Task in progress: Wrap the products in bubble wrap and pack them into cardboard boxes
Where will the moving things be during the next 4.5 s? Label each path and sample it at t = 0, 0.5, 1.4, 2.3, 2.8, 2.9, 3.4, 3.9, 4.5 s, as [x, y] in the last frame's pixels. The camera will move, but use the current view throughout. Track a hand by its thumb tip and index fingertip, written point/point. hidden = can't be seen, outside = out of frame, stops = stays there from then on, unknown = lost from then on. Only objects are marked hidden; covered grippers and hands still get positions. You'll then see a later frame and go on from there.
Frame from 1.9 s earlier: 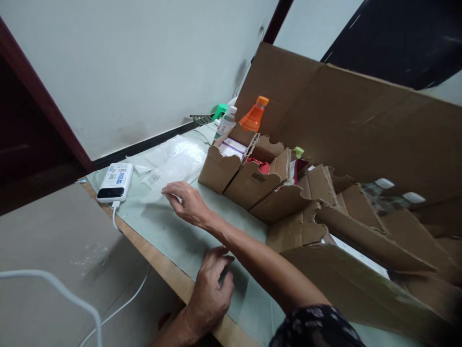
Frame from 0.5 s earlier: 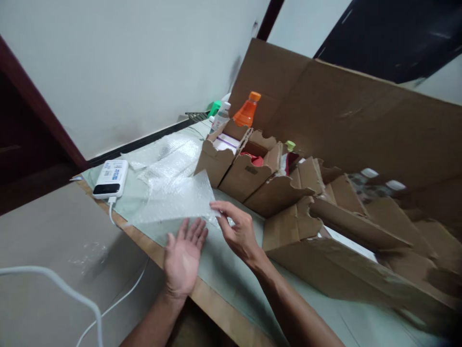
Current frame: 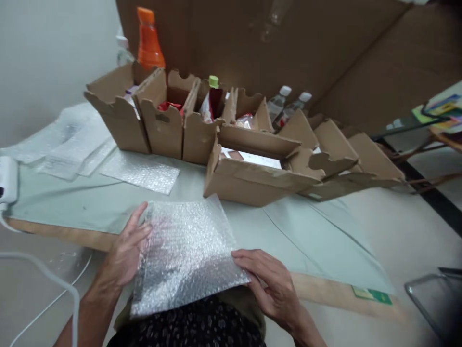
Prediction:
large bubble wrap sheet: [186, 255] [221, 268] [218, 244] [238, 268] [235, 258] [238, 257] [237, 242] [237, 239] [237, 245]
left hand: [151, 221]/[145, 204] [197, 224]/[190, 206] [188, 226]/[185, 208] [242, 226]/[249, 213] [216, 287]/[234, 281] [219, 280]/[231, 271] [221, 262]/[221, 237] [225, 241]/[227, 232] [242, 257]/[233, 237]
right hand: [249, 269]/[233, 264] [279, 290]/[269, 287] [251, 243]/[253, 229] [248, 308]/[235, 291] [253, 307]/[237, 284] [261, 310]/[255, 280] [239, 277]/[232, 264] [246, 265]/[246, 246] [245, 261]/[238, 248]

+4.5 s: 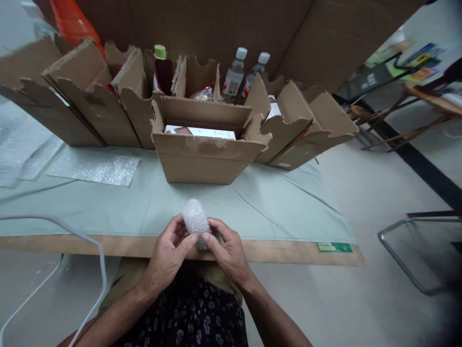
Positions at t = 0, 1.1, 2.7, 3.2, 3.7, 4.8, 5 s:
large bubble wrap sheet: [196, 222] [253, 130] hidden [241, 138] [238, 147] [239, 138] [251, 153]
cardboard box with white carton: [206, 144] [206, 144] [206, 144] [206, 144] [206, 144] [200, 145] [208, 155]
left hand: [197, 231]/[194, 215] [193, 223]/[200, 214] [195, 222]/[202, 216] [196, 220]/[204, 215] [197, 221]/[205, 213] [175, 163]/[158, 139] [183, 183]/[169, 158]
right hand: [203, 235]/[198, 224] [259, 127]/[255, 122] unknown

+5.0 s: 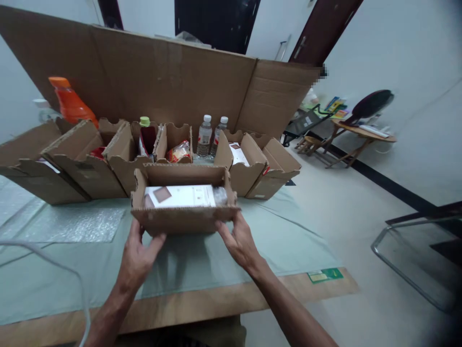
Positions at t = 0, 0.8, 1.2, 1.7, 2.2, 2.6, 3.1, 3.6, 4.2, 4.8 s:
large bubble wrap sheet: [220, 196] [224, 196] [215, 178] [219, 167] [217, 145] [210, 142] hidden hidden hidden hidden
cardboard box with white carton: [184, 201] [198, 224] [199, 208] [205, 194] [210, 163] [207, 150] stops
cardboard box with orange snack bag: [175, 145] [175, 145] [175, 145] [175, 145] [175, 145] [175, 145] [170, 174] [207, 237] [203, 190] [203, 188]
left hand: [163, 231]/[149, 207] [178, 300]/[163, 263] [199, 295]/[196, 259] [216, 271]/[215, 237] [222, 212]/[218, 188] [186, 244]/[187, 225] [130, 262]/[130, 248] [157, 259]/[140, 228] [177, 221]/[162, 194] [101, 272]/[109, 257]
right hand: [216, 222]/[221, 196] [236, 214]/[237, 193] [227, 198]/[226, 179] [236, 192]/[226, 178] [240, 193]/[229, 189] [205, 189]/[201, 174] [180, 187]/[177, 187] [261, 289]/[268, 239] [232, 208]/[232, 202] [127, 224]/[117, 224]

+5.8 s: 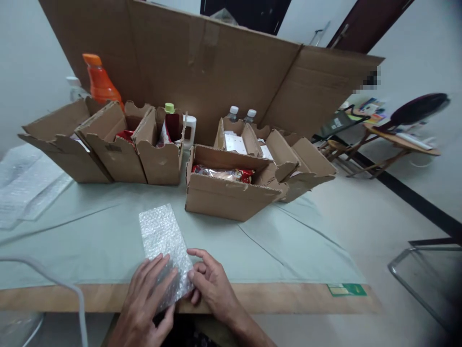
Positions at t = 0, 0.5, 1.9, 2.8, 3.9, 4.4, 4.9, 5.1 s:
bubble wrap strip: [166, 251] [163, 239] [182, 264] [241, 179] [247, 198] [242, 200] hidden hidden
left hand: [162, 294]/[177, 272] [154, 250]/[155, 236] [179, 268]/[179, 262] [195, 208]/[203, 206] [196, 209]/[204, 204] [198, 209]/[205, 203] [203, 202]/[189, 173] [204, 217]/[195, 193]
right hand: [185, 270]/[184, 254] [182, 275]/[171, 263] [194, 268]/[191, 257] [261, 178]/[258, 179] [256, 194]/[256, 196] [258, 196]/[248, 201] [274, 212]/[271, 201] [258, 216]/[256, 218]

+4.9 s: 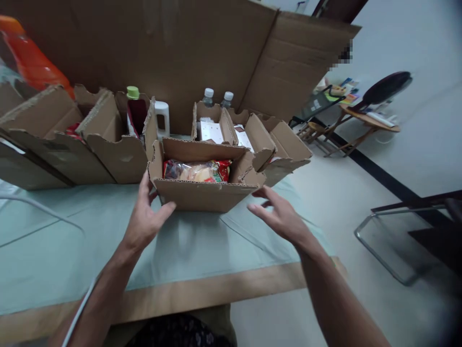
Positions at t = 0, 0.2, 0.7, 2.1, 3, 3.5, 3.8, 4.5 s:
cardboard box with orange snack bag: [202, 177] [201, 186] [181, 186] [160, 170] [173, 115] stops
bubble wrap strip: hidden hidden hidden [180, 153] [183, 130] stops
cardboard box with red-white pouch: [119, 140] [119, 140] [119, 140] [119, 140] [119, 140] [119, 143] [105, 172] [160, 229]
left hand: [174, 198]/[157, 167] [176, 215]/[166, 189] [144, 249]/[117, 213] [184, 243]/[166, 211] [173, 215]/[177, 192] [97, 260]/[101, 248] [84, 261]/[71, 242] [120, 263]/[111, 239]
right hand: [250, 202]/[248, 190] [234, 207]/[233, 209] [228, 198]/[223, 182] [199, 178]/[189, 175] [197, 175]/[190, 179] [128, 145]/[125, 138] [125, 195]/[120, 197] [199, 276]/[205, 231]

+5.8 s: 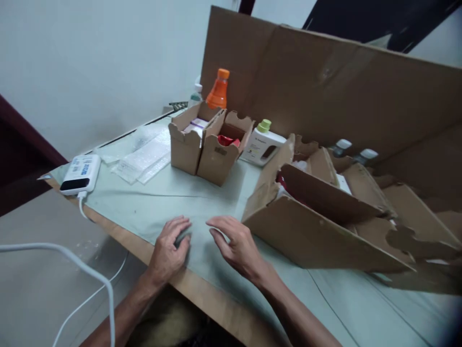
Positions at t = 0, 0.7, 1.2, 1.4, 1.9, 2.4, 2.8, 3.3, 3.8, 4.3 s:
long bubble wrap strip: [142, 159] [134, 187] [198, 277] [213, 252] [218, 240] [216, 239] [220, 244] [222, 249] [220, 242] [219, 244]
left hand: [186, 232]/[192, 224] [168, 218]/[170, 204] unknown
right hand: [212, 227]/[202, 225] [161, 183]/[146, 176] [228, 321]/[222, 306] [243, 307]/[236, 308] [230, 268]/[227, 273] [228, 292]/[217, 276] [232, 275]/[226, 262] [230, 281]/[221, 268] [228, 274]/[221, 260] [225, 267]/[222, 251]

